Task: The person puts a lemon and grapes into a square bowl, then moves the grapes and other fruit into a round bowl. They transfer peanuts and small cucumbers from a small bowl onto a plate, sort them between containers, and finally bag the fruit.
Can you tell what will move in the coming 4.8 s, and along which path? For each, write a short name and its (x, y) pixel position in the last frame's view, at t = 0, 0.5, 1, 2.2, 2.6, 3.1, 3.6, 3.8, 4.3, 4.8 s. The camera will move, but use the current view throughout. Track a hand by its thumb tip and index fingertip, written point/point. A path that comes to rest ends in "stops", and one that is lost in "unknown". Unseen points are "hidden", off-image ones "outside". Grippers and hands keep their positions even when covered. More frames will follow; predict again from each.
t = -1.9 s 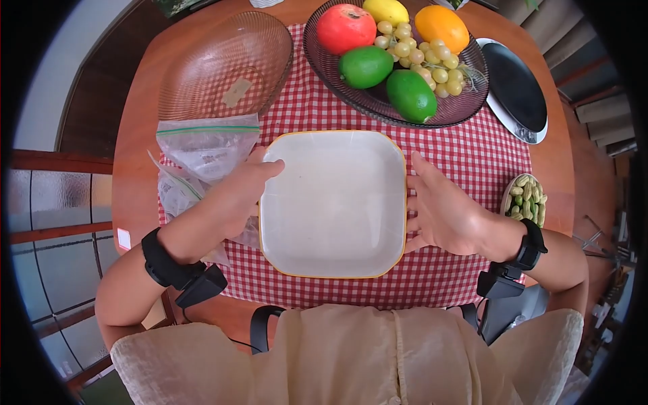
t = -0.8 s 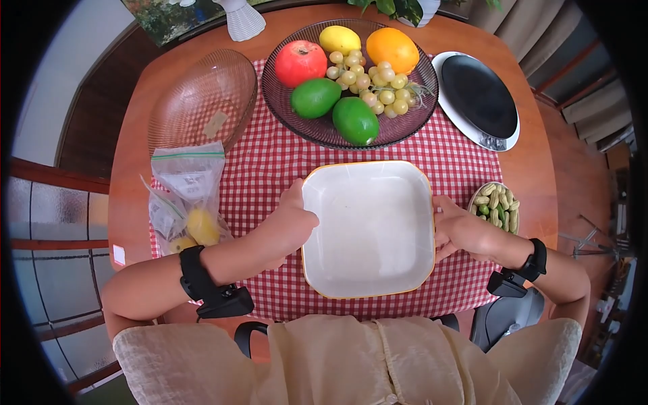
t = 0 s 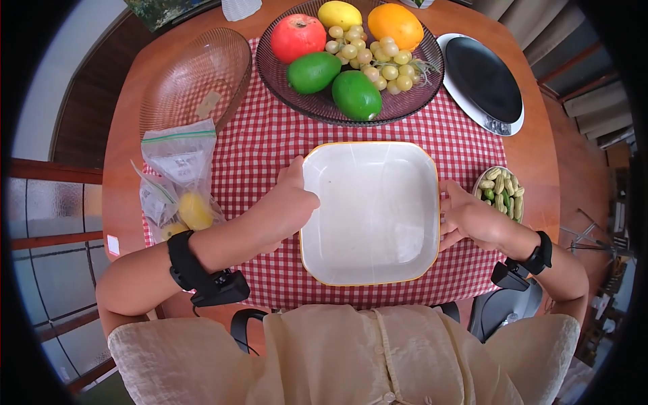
green avocado: (314, 72) (314, 72) (314, 72) (314, 72) (314, 72) (319, 69) (188, 57) (176, 104) (188, 115) (177, 118)
green avocado: (356, 95) (356, 95) (356, 95) (356, 95) (356, 95) (350, 89) (342, 93) (333, 87) (190, 88) (210, 107)
left hand: (309, 200)/(312, 167) (314, 198)/(318, 167) (305, 175)/(318, 174) (302, 182)/(307, 175) (248, 118)/(253, 80) (313, 95)/(301, 59) (186, 78)/(180, 53) (171, 118)/(171, 97) (179, 137)/(179, 111) (172, 133)/(169, 103)
right hand: (428, 209)/(429, 194) (428, 208)/(431, 194) (428, 220)/(423, 191) (435, 209)/(427, 183) (446, 117)/(441, 83) (342, 108)/(356, 68) (349, 118)/(335, 76) (339, 102)/(323, 62) (192, 99)/(192, 70) (189, 107)/(203, 76)

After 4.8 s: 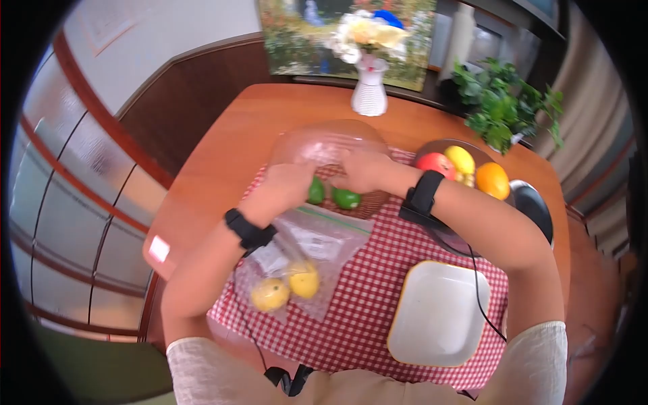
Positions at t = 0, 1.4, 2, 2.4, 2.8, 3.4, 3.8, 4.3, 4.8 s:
bunch of green grapes: (466, 180) (466, 180) (475, 204) (479, 206) (476, 201) (481, 207) (494, 203) (499, 211) (397, 142)
left hand: (305, 199)/(311, 170) (453, 193)/(459, 169) (470, 205)/(460, 195) (473, 201)/(463, 199) (468, 196)/(472, 199) (478, 202)/(483, 199) (471, 190)/(488, 192) (466, 166)/(473, 175) (359, 102)/(366, 111)
right hand: (337, 188)/(351, 165) (488, 228)/(489, 213) (505, 219)/(503, 207) (507, 212)/(509, 209) (497, 195)/(491, 197) (496, 204)/(484, 192) (510, 202)/(491, 189) (520, 208)/(494, 192) (422, 140)/(395, 126)

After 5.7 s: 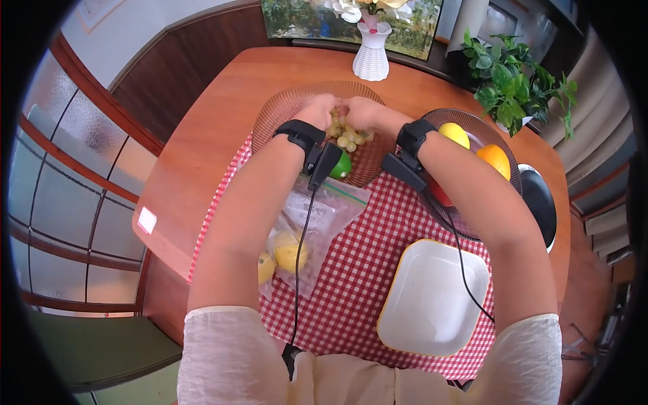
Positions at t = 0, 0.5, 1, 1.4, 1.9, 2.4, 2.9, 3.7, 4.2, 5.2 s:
bright red pomegranate: (440, 192) (440, 192) (440, 192) (440, 192) (440, 192) (440, 192) (464, 184) (452, 154) (304, 103) (317, 123)
orange: (493, 162) (493, 162) (493, 162) (493, 162) (493, 162) (493, 162) (493, 162) (498, 165) (491, 166) (295, 95)
left hand: (334, 99)/(340, 105) (344, 105)/(354, 108) (351, 113)/(360, 116) (354, 112)/(360, 119) (351, 109)/(354, 110) (359, 110)/(359, 117) (477, 164)/(469, 148) (452, 138)/(428, 119) (312, 104)/(293, 81) (282, 110)/(276, 84)
right hand: (347, 120)/(341, 116) (347, 134)/(346, 134) (362, 126)/(364, 128) (365, 120)/(364, 114) (353, 144)/(352, 134) (377, 117)/(373, 110) (492, 143)/(493, 126) (484, 183)/(493, 141) (484, 184)/(491, 141) (281, 112)/(301, 74)

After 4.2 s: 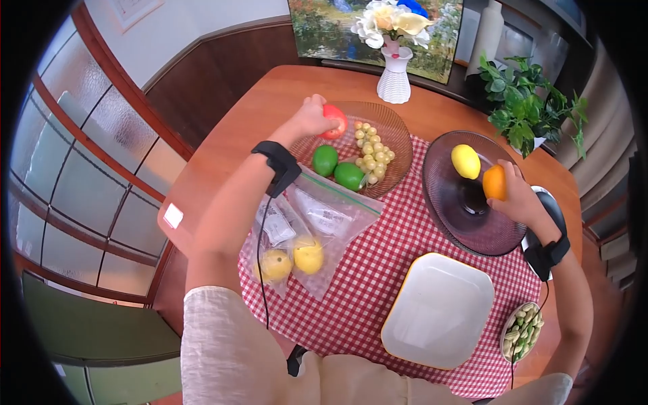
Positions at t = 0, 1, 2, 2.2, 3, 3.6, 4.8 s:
bright red pomegranate: (330, 122) (342, 140) stops
orange: (496, 183) (326, 114) (313, 145) stops
yellow lemon: (466, 161) (466, 161) (466, 161) (466, 161) (469, 157) (435, 141) (324, 113)
left hand: (337, 123)/(320, 101) (310, 126)/(306, 103) (302, 162)/(306, 129) (307, 156)/(307, 126) (461, 151)/(454, 146) (424, 120)/(415, 133) (310, 125)/(309, 127)
right hand: (493, 202)/(500, 161) (309, 128)/(328, 95) (313, 131)/(317, 124) (366, 112)/(371, 114) (464, 175)/(478, 163) (429, 147)/(441, 135) (332, 115)/(337, 97)

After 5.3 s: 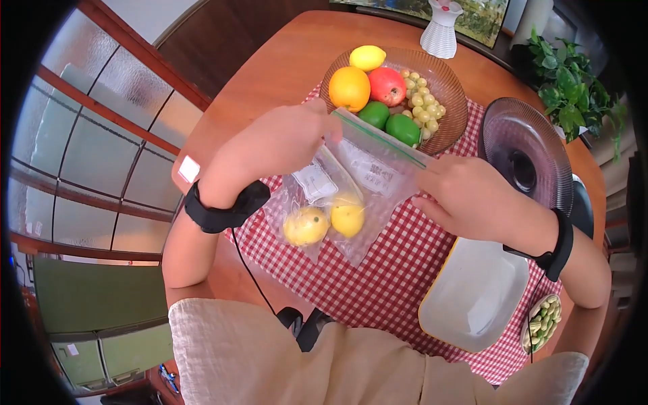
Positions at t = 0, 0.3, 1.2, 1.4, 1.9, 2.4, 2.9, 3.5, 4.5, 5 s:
clear zip bag with green and yellow seal: (315, 192) (308, 196) (342, 219) (402, 229) (447, 258) (446, 250) (445, 249) (446, 249) (437, 231) (446, 240)
round yellow fruit with dark spot: (306, 226) (304, 227) (411, 284) (416, 282) (426, 277) (434, 273) (428, 276) (427, 273) (431, 266) (434, 264)
left hand: (319, 141)/(331, 136) (318, 163)/(328, 160) (492, 225)/(489, 243) (471, 267)/(471, 267) (491, 280)/(488, 281) (512, 245)/(516, 224) (501, 255)/(493, 253) (507, 257)/(497, 262) (449, 206)/(442, 203) (469, 224)/(492, 220)
right hand: (422, 196)/(433, 186) (433, 190)/(440, 181) (516, 231)/(467, 209) (489, 243)/(469, 274) (508, 261)/(491, 268) (511, 263)/(498, 269) (503, 252)/(494, 266) (514, 258)/(497, 273) (526, 247)/(528, 273) (521, 247)/(522, 266)

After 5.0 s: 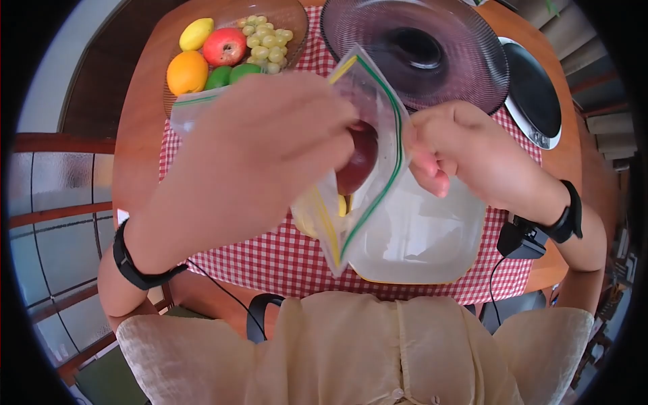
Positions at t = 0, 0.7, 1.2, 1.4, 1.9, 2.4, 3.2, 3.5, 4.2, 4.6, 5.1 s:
clear zip bag with green and yellow seal: (354, 167) (323, 167) (336, 161) (324, 156) (309, 169) (305, 149) (311, 150) (308, 148) (387, 239) (314, 201) (311, 216)
dark red apple: (353, 157) (328, 150) (350, 136) (340, 138) (308, 144) outside (215, 61) (218, 59) (216, 54) stops
round yellow fruit with dark spot: (318, 211) (315, 221) (311, 218) (309, 218) (290, 224) (282, 219) (288, 220) (285, 217) hidden hidden (311, 240)
left hand: (299, 153)/(328, 131) (279, 199)/(245, 183) (334, 152)/(312, 130) (343, 153)/(319, 123) (297, 200)/(307, 86) outside (207, 79)/(222, 35) (213, 82)/(230, 38) (320, 212)/(308, 210) (267, 264)/(278, 246) (322, 241)/(310, 222)
right hand: (415, 146)/(434, 173) (422, 217)/(416, 198) (420, 224)/(410, 187) (405, 233)/(396, 191) (384, 198)/(383, 161) (368, 194)/(372, 171) (370, 207)/(379, 187) (374, 211)/(368, 182) (427, 217)/(397, 211) (396, 241)/(391, 215) (381, 236)/(393, 229)

